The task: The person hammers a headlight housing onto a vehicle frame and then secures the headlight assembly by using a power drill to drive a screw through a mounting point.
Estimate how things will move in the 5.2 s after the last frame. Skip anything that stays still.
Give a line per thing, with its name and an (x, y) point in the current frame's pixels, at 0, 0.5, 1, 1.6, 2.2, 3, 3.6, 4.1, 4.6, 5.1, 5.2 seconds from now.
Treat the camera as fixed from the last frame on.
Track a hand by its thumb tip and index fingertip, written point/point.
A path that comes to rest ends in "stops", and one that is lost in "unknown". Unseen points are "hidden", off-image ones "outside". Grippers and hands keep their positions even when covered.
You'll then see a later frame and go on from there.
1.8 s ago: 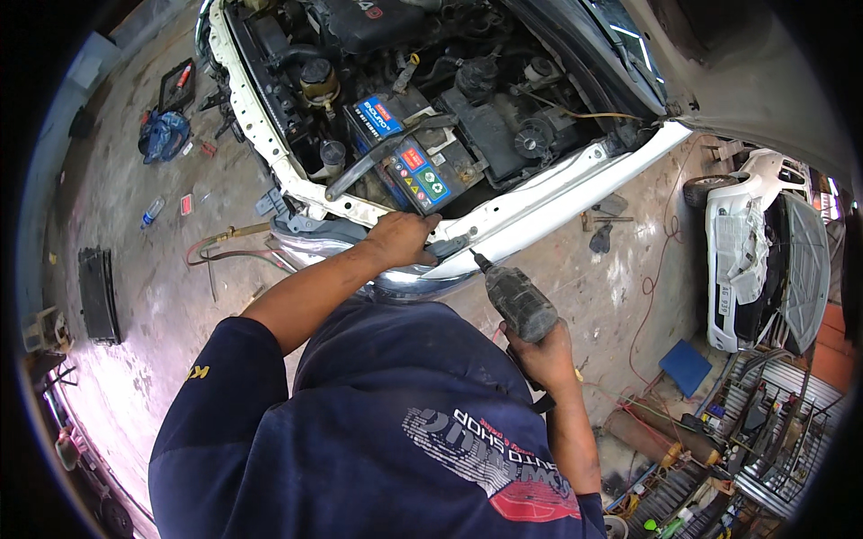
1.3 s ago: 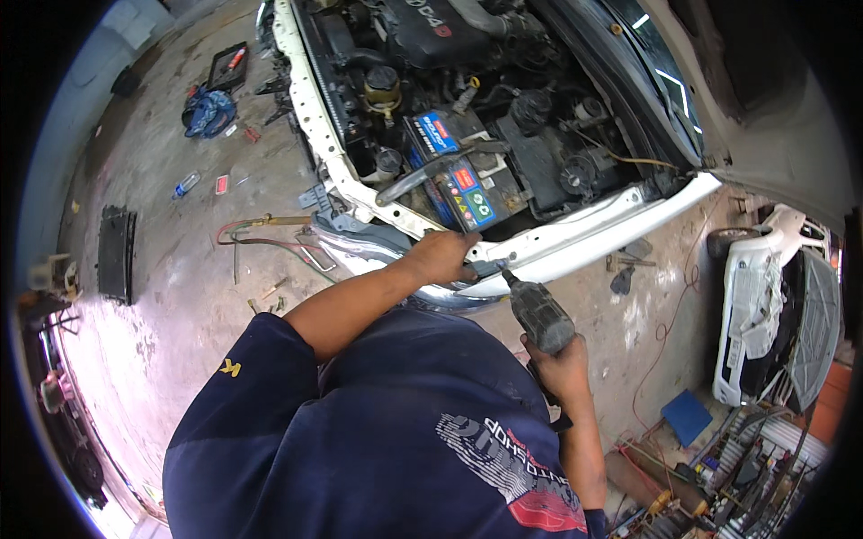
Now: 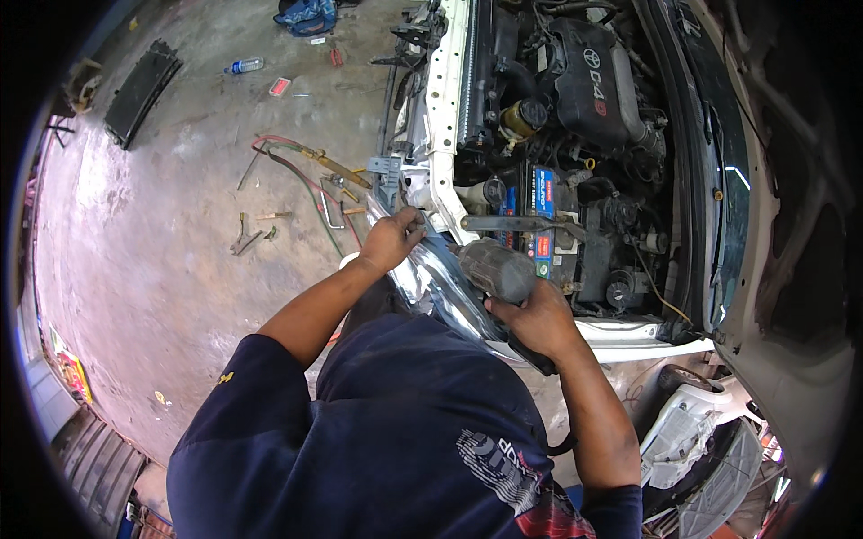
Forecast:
grey cordless power drill: (500, 275) (507, 276) (507, 261) (500, 248) (494, 247) (475, 240) (465, 243) (463, 240) (465, 235) (515, 245) (556, 260)
left hand: (423, 231)/(416, 222) (402, 226)/(411, 209) (415, 223)/(413, 217) (429, 230)/(420, 219) (433, 240)/(431, 227) (432, 237)/(431, 224) (428, 238)/(429, 223) (419, 238)/(423, 206) (407, 248)/(402, 211) (384, 238)/(378, 212) (387, 238)/(382, 212)
right hand: (493, 304)/(514, 297) (497, 307)/(519, 298) (494, 289)/(518, 281) (491, 278)/(518, 273) (484, 277)/(514, 270) (473, 269)/(495, 259) (469, 264)/(482, 255) (468, 261)/(485, 248) (476, 256)/(486, 244) (518, 273)/(528, 247) (544, 293)/(556, 257)

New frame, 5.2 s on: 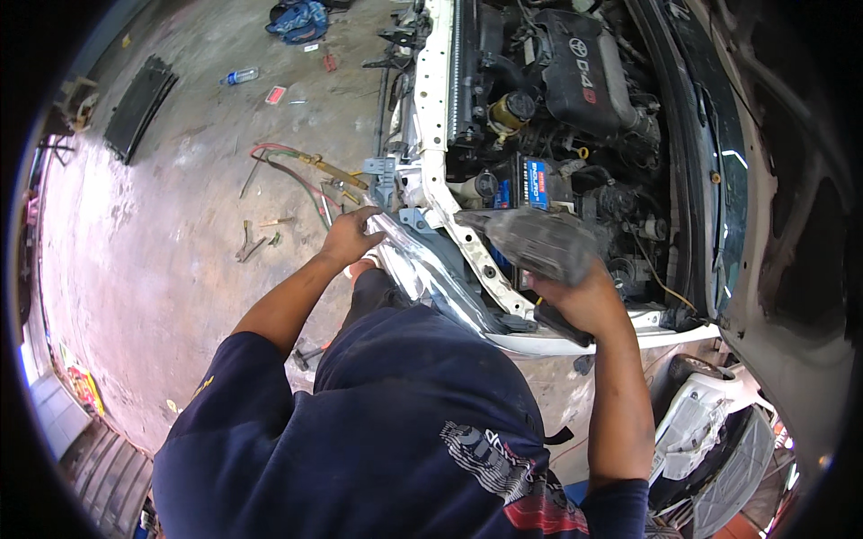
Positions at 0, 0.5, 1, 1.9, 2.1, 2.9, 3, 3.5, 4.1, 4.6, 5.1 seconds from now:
grey cordless power drill: (546, 248) (641, 419) (605, 469) (528, 494) (512, 491) (482, 489) (487, 485) (513, 456) (521, 440) (520, 438) (523, 402)
left hand: (383, 237)/(377, 212) (398, 247)/(397, 228) (415, 269)/(415, 250) (464, 339)/(470, 330) (462, 380)/(473, 375) (450, 369)/(451, 362) (467, 352)/(470, 349) (507, 303)/(514, 295) (511, 311)/(520, 307) (513, 319)/(522, 313) (518, 321)/(526, 318)
right hand: (535, 281)/(546, 245) (607, 427)/(627, 404) (575, 471)/(592, 454) (508, 489)/(518, 485) (494, 486)/(503, 483) (470, 482)/(477, 480) (474, 478)/(480, 477) (495, 456)/(510, 447) (503, 444)/(521, 430) (504, 440)/(522, 425) (515, 422)/(530, 403)

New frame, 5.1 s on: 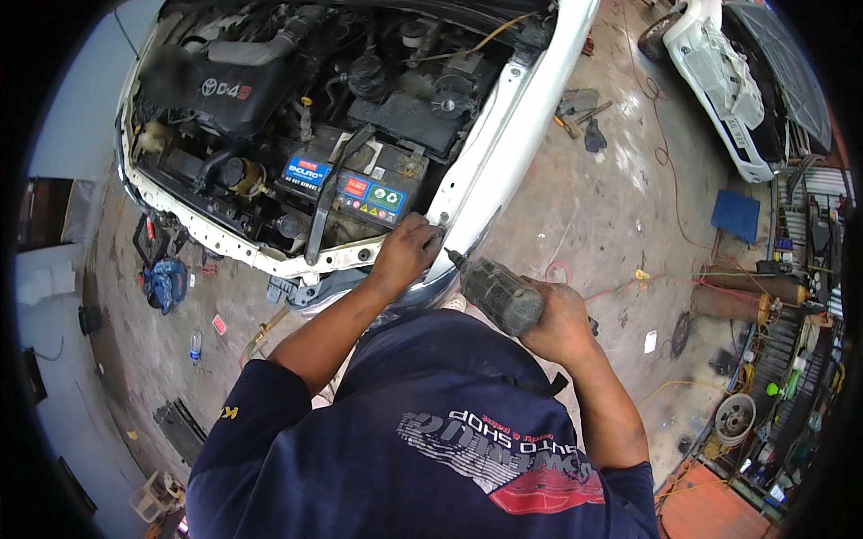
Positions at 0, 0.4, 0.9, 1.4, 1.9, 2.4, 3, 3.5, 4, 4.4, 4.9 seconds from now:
grey cordless power drill: (503, 298) (490, 279) (476, 274) (463, 290) (475, 293) (486, 281) (477, 285) stops
left hand: (437, 242)/(437, 233) (441, 246)/(439, 235) (440, 250)/(443, 235) (438, 250)/(432, 218) (439, 251)/(440, 236) (442, 249)/(441, 236) (441, 253)/(443, 237) (442, 252)/(442, 229) (441, 251)/(436, 222) (441, 251)/(436, 221) (435, 251)/(432, 210)
right hand: (517, 321)/(513, 288) (504, 301)/(503, 277) (492, 294)/(494, 269) (479, 307)/(489, 285) (482, 317)/(494, 278) (491, 306)/(499, 271) (487, 308)/(494, 273) stops

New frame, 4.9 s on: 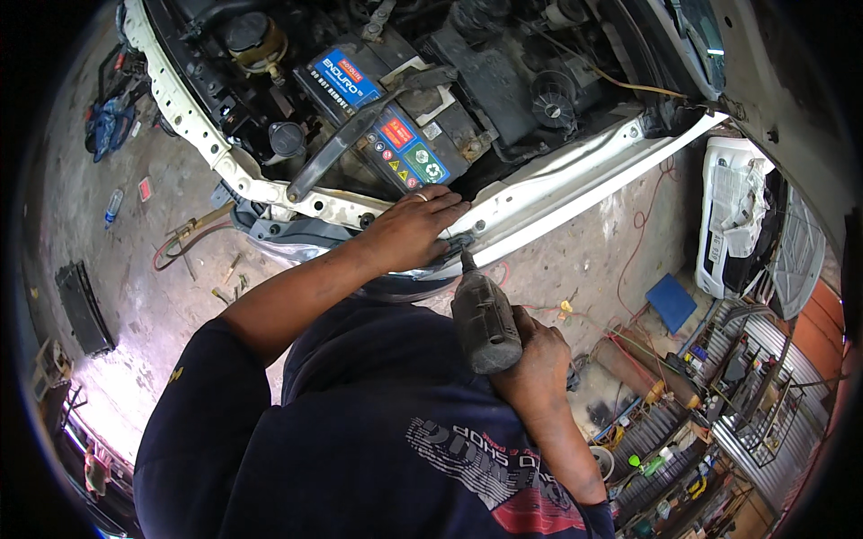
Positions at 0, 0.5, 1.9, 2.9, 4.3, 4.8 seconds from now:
grey cordless power drill: (485, 323) (480, 323) (476, 317) (541, 398) (462, 418) (494, 385)
left hand: (444, 246)/(467, 202) (448, 243)/(468, 206) (448, 242)/(467, 206) (432, 260)/(452, 199) (473, 210)/(456, 184) (439, 204)/(420, 178)
right hand: (488, 344)/(507, 319) (486, 344)/(509, 318) (488, 331)/(510, 314) (528, 409)/(536, 393) (451, 431)/(454, 428) (485, 395)/(490, 389)

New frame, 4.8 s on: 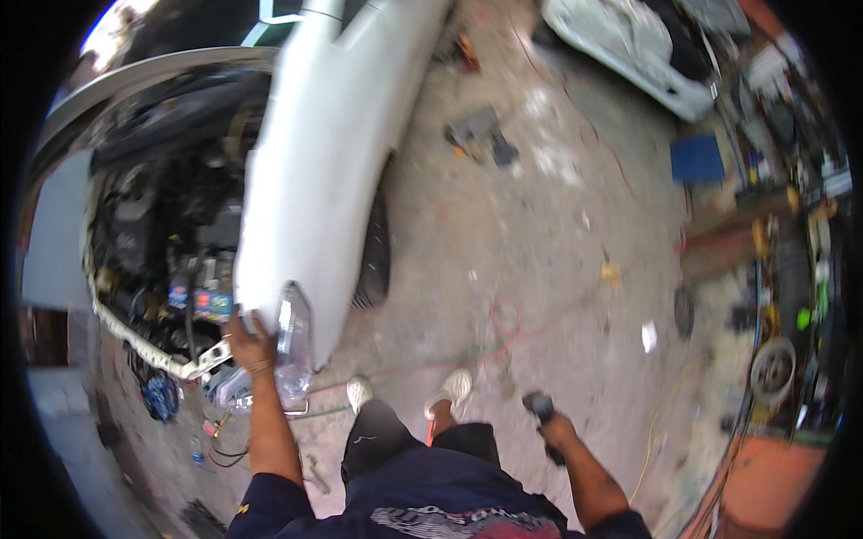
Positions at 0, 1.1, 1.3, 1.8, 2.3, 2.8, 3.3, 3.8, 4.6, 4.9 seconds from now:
grey cordless power drill: (542, 412) (473, 423) (490, 424) hidden hidden hidden hidden hidden hidden hidden
left hand: (254, 312)/(236, 307) (164, 275)/(152, 253) (227, 310)/(199, 297) (209, 416)/(207, 414) (250, 466)/(249, 466) outside (328, 513)/(329, 511) (373, 538)/(375, 538) (322, 529)/(323, 529) outside
right hand: (537, 430)/(544, 420) (466, 437)/(478, 434) (477, 441)/(475, 435) (521, 367)/(526, 352) (419, 407)/(418, 391) (269, 335)/(260, 328) (269, 345)/(271, 329) (273, 348)/(277, 329) (283, 341)/(281, 314) (280, 339)/(277, 314)

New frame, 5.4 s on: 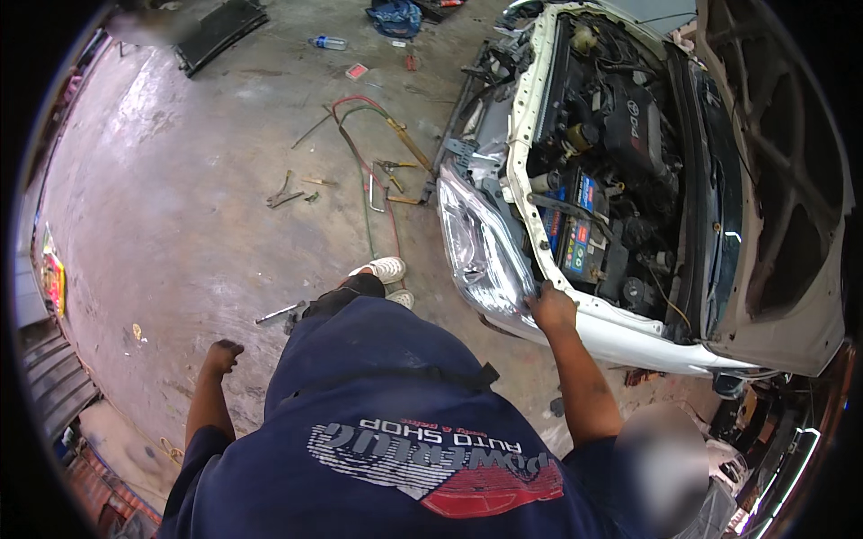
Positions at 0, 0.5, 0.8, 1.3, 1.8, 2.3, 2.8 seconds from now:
left hand: (243, 345)/(239, 344) (293, 229)/(287, 216) (250, 230)/(248, 220) (170, 251)/(170, 250) (234, 92)/(233, 89) (349, 10)/(350, 9) outside
right hand: (529, 299)/(545, 295) (527, 298)/(543, 295) (522, 298)/(546, 286) (414, 240)/(428, 241) (506, 111)/(519, 119) unknown

